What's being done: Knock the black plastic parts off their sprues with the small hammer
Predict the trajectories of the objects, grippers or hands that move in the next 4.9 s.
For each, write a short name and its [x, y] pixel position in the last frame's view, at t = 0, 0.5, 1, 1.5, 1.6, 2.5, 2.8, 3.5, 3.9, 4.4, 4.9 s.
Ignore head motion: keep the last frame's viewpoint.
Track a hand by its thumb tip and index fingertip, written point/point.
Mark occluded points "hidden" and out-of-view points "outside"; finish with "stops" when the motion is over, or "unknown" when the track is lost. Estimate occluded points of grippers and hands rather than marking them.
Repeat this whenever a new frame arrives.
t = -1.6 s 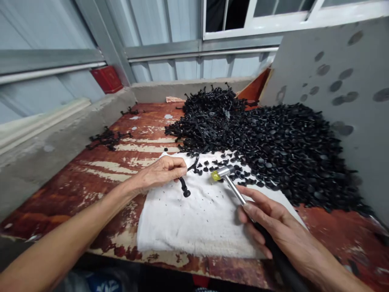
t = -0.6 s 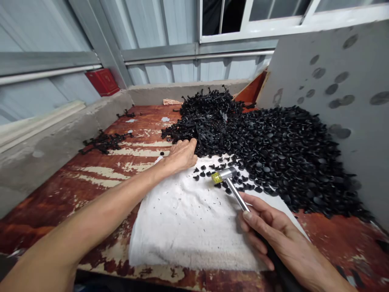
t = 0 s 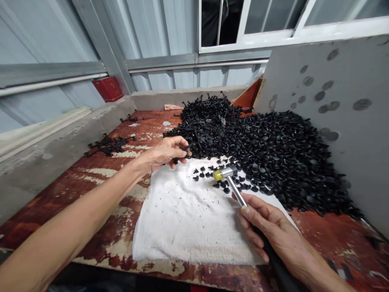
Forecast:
small hammer with yellow tip and black handle: [246, 209] [240, 208] [236, 208] [236, 203] [234, 204] [234, 199] [240, 203] [247, 211] stops
black plastic branched piece: [182, 156] [206, 198] [200, 206] [198, 193] [198, 197] [177, 190] [177, 192] [187, 194] stops
left hand: [189, 156]/[189, 150] [205, 196]/[199, 183] [202, 198]/[190, 222] [204, 200]/[203, 212] [204, 198]/[201, 202] [190, 179]/[186, 187] [194, 182]/[186, 191] [201, 183]/[195, 193] [200, 188]/[197, 186] [197, 188]/[194, 187] [200, 190]/[201, 177]
right hand: [238, 205]/[240, 208] [217, 192]/[228, 193] [214, 194]/[224, 196] [217, 188]/[225, 192] [215, 190]/[222, 193] [235, 200]/[218, 186] [241, 202]/[229, 186] [249, 212]/[232, 195] [247, 212]/[230, 196] stops

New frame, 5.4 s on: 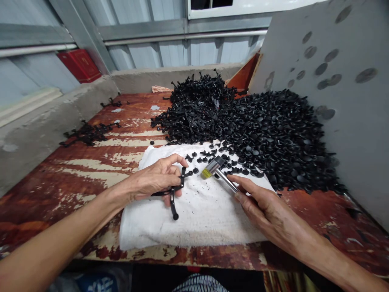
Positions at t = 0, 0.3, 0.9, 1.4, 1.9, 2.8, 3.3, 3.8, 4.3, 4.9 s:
small hammer with yellow tip and black handle: [239, 193] [239, 193] [239, 193] [239, 193] [238, 193] [236, 171] [219, 186] [216, 175] [216, 175] [234, 189]
black plastic branched piece: [176, 187] [179, 181] [183, 181] [183, 180] [183, 180] [183, 180] [188, 200] [182, 180] [169, 165] [177, 164]
left hand: [186, 185]/[188, 169] [191, 176]/[186, 162] [192, 177]/[188, 162] [192, 177]/[188, 162] [189, 176]/[190, 161] [188, 178]/[185, 173] [193, 193]/[191, 184] [188, 174]/[183, 172] [169, 162]/[164, 164] [180, 162]/[172, 159]
right hand: [236, 191]/[221, 177] [237, 192]/[222, 178] [237, 192]/[224, 180] [237, 192]/[224, 180] [238, 193]/[223, 179] [240, 185]/[214, 159] [196, 179]/[202, 176] [198, 165]/[203, 167] [214, 177]/[204, 177] [233, 187]/[223, 182]

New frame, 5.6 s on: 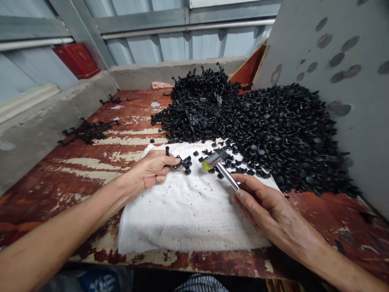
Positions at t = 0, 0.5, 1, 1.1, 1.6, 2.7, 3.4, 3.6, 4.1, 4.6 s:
small hammer with yellow tip and black handle: [239, 191] [237, 187] [223, 172] [229, 165] [228, 167] [211, 181] [221, 196] stops
black plastic branched piece: [179, 164] [179, 164] [178, 163] [178, 163] [179, 164] [146, 185] [149, 190] stops
left hand: [180, 162]/[173, 159] [179, 161]/[174, 157] [179, 162]/[175, 157] [180, 162]/[176, 158] [181, 163]/[177, 159] [158, 177]/[150, 178] [164, 181]/[152, 185] [164, 181]/[153, 186] stops
right hand: [236, 190]/[225, 184] [233, 185]/[220, 167] [227, 177]/[206, 152] [228, 174]/[210, 147] [230, 180]/[208, 149] [213, 187]/[188, 168] [216, 197]/[206, 180] stops

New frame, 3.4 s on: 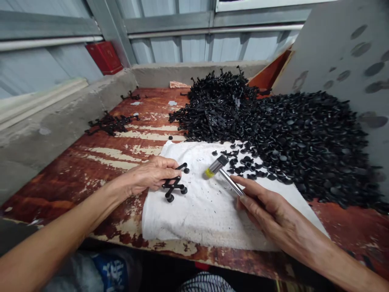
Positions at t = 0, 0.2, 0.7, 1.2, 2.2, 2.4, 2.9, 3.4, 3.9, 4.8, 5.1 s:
small hammer with yellow tip and black handle: [243, 195] [243, 196] [243, 197] [242, 197] [229, 176] [220, 181] [225, 176] [227, 177] [229, 179] [236, 195] [237, 196]
black plastic branched piece: [174, 182] [174, 183] [174, 184] [174, 184] [170, 179] [169, 179] [169, 179] [169, 179] [173, 179] [199, 181] [200, 180]
left hand: [190, 175]/[175, 178] [189, 175]/[175, 179] [187, 175]/[176, 180] [187, 177]/[177, 181] [180, 177]/[170, 179] [179, 177]/[170, 179] [178, 177]/[171, 179] [179, 177]/[168, 178] [186, 176]/[178, 179] [189, 173]/[192, 181] [189, 173]/[193, 181]
right hand: [240, 196]/[226, 179] [240, 196]/[226, 178] [241, 199]/[226, 180] [240, 197]/[226, 179] [229, 185]/[205, 155] [229, 187]/[203, 162] [228, 182]/[208, 157] unknown

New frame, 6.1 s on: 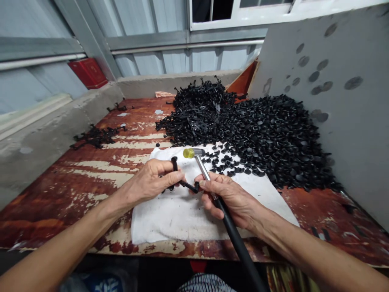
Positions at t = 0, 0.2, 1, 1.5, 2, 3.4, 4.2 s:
small hammer with yellow tip and black handle: [216, 200] [223, 191] [248, 186] [251, 185] [250, 185] [242, 161] [239, 181]
black plastic branched piece: [181, 181] [175, 176] [186, 170] [192, 166] [193, 167] [191, 165] [163, 160]
left hand: [183, 173]/[180, 181] [184, 169]/[181, 178] [198, 167]/[190, 172] [204, 165]/[192, 168] [204, 166]/[191, 169] [205, 165]/[188, 167] [171, 154]/[167, 162]
right hand: [197, 181]/[198, 184] [206, 184]/[203, 185] [242, 180]/[232, 166] [245, 177]/[236, 169] [245, 177]/[236, 169] [236, 161]/[219, 141] [232, 171]/[228, 164]

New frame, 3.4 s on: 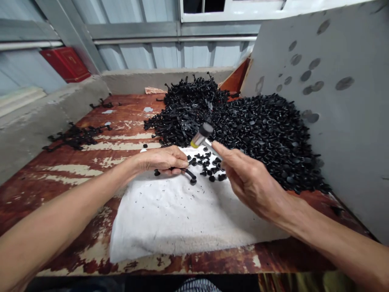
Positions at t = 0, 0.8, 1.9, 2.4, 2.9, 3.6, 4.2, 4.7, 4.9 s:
small hammer with yellow tip and black handle: [232, 166] [229, 187] [233, 182] [242, 191] [233, 198] [249, 193] stops
black plastic branched piece: [179, 170] [147, 166] hidden hidden hidden hidden hidden hidden hidden
black plastic branched piece: hidden hidden [155, 114] [204, 192] [202, 215] [200, 175] [196, 187] stops
left hand: [194, 169]/[176, 172] [155, 160]/[152, 168] [160, 100]/[158, 105] [198, 184]/[190, 193] [220, 207]/[210, 216] [212, 168]/[204, 174] [207, 178]/[196, 188] [208, 182]/[196, 189] [208, 183]/[196, 189]
right hand: [226, 166]/[209, 144] [221, 178]/[218, 168] [226, 178]/[223, 172] [229, 171]/[229, 173] [210, 182]/[215, 191] [234, 174]/[229, 176] stops

